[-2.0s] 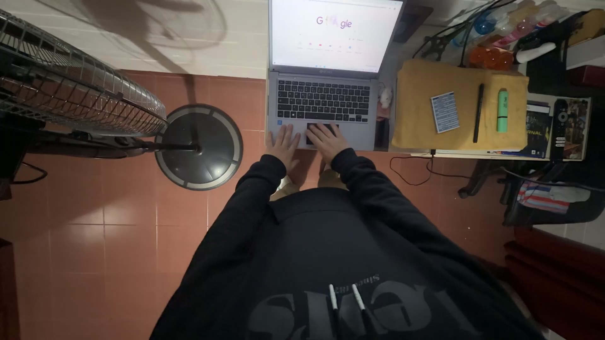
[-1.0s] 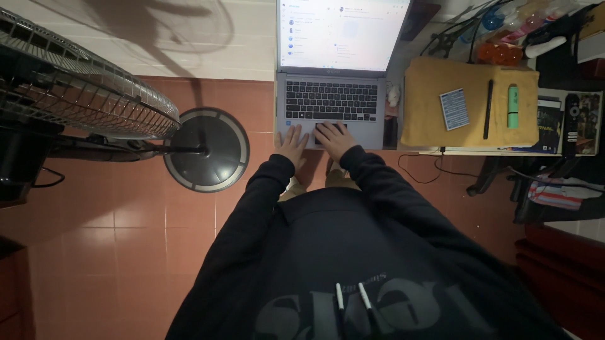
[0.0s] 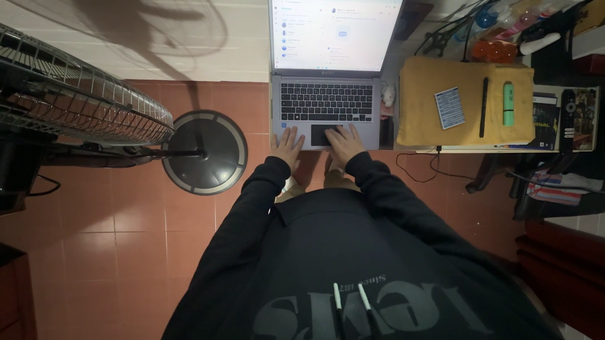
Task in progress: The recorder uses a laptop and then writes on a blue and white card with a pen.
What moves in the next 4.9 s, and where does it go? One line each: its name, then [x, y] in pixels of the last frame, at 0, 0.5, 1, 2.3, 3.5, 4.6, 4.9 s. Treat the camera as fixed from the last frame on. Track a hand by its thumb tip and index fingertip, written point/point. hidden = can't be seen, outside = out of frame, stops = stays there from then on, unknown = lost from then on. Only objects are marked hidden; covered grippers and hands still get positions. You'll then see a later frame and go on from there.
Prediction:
left hand: [298, 162]/[303, 135] [298, 162]/[302, 135] [298, 163]/[302, 136] [297, 161]/[301, 135] [317, 125]/[311, 99] [302, 143]/[301, 122] [302, 143]/[301, 123]
right hand: [331, 149]/[327, 131] [331, 149]/[325, 131] [331, 150]/[322, 132] [332, 151]/[323, 133] [359, 146]/[360, 124] [357, 140]/[360, 121] [358, 139]/[358, 124]

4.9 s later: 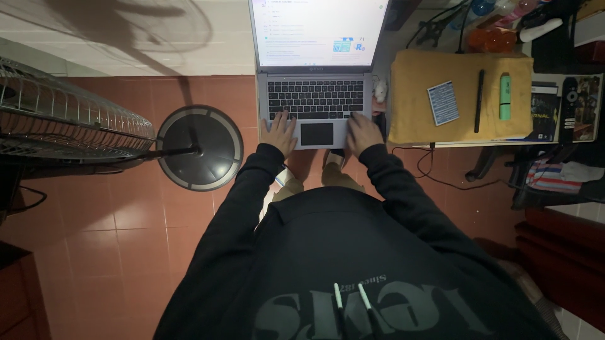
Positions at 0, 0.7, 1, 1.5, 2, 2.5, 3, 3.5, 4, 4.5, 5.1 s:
left hand: [294, 140]/[293, 118] [294, 140]/[293, 119] [294, 140]/[292, 119] [293, 140]/[292, 119] [292, 141]/[290, 121] [292, 141]/[291, 120] [288, 145]/[288, 125] [289, 157]/[290, 131] [290, 162]/[293, 134] stops
right hand: [351, 135]/[351, 119] [352, 136]/[350, 115] [351, 136]/[349, 118] [350, 132]/[349, 113] [348, 129]/[348, 109] [344, 125]/[345, 106] [328, 141]/[322, 124] [305, 140]/[290, 125] [306, 139]/[294, 124] [310, 138]/[301, 125] [316, 141]/[317, 125]

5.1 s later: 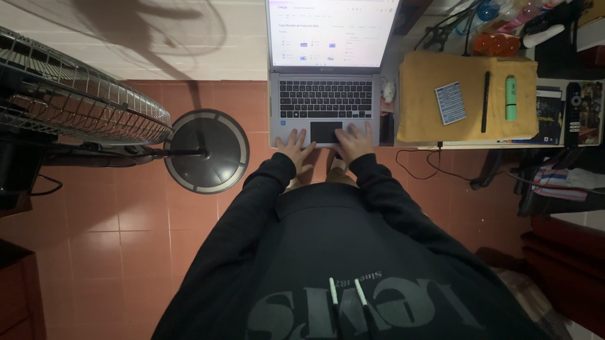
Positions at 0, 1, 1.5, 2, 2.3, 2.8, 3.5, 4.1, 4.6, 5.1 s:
right hand: [336, 146]/[337, 130] [334, 143]/[328, 130] [336, 144]/[329, 133] [336, 142]/[330, 132] [336, 142]/[328, 130] [336, 144]/[324, 129] [333, 144]/[321, 129] [330, 149]/[320, 130] [329, 144]/[325, 127] [331, 147]/[326, 138]

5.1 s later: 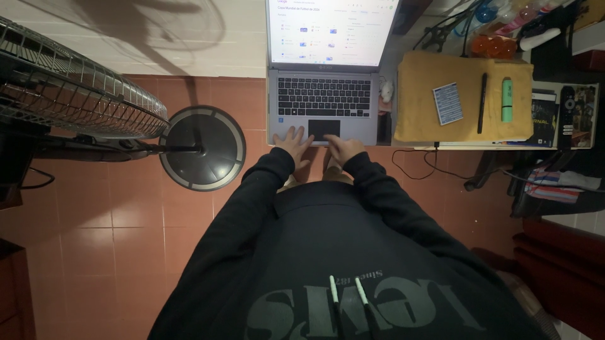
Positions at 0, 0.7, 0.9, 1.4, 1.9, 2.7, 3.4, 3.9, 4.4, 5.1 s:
right hand: [330, 144]/[325, 136] [328, 154]/[321, 146] [329, 151]/[322, 144] [324, 147]/[313, 129] [328, 139]/[324, 126] [327, 145]/[325, 123] [327, 145]/[324, 123] stops

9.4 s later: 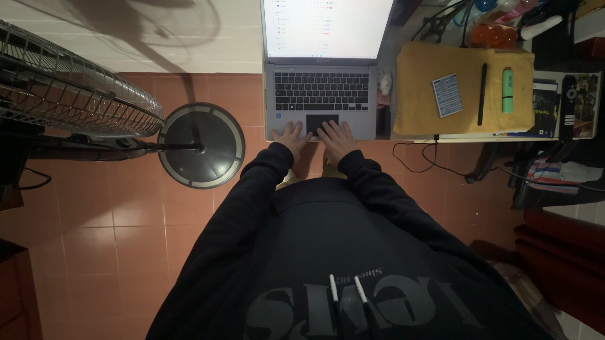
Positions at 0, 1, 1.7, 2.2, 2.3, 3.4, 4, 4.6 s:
blue and white printed card: [447, 95] [447, 95] [447, 101] [442, 97] [442, 98] [455, 112] [441, 118] [445, 116]
right hand: [329, 149]/[319, 128] [449, 112]/[463, 97] [440, 116]/[465, 91] [433, 118]/[461, 95] [433, 119]/[461, 95] [446, 122]/[448, 97] [433, 130]/[434, 105] [436, 129]/[437, 102]

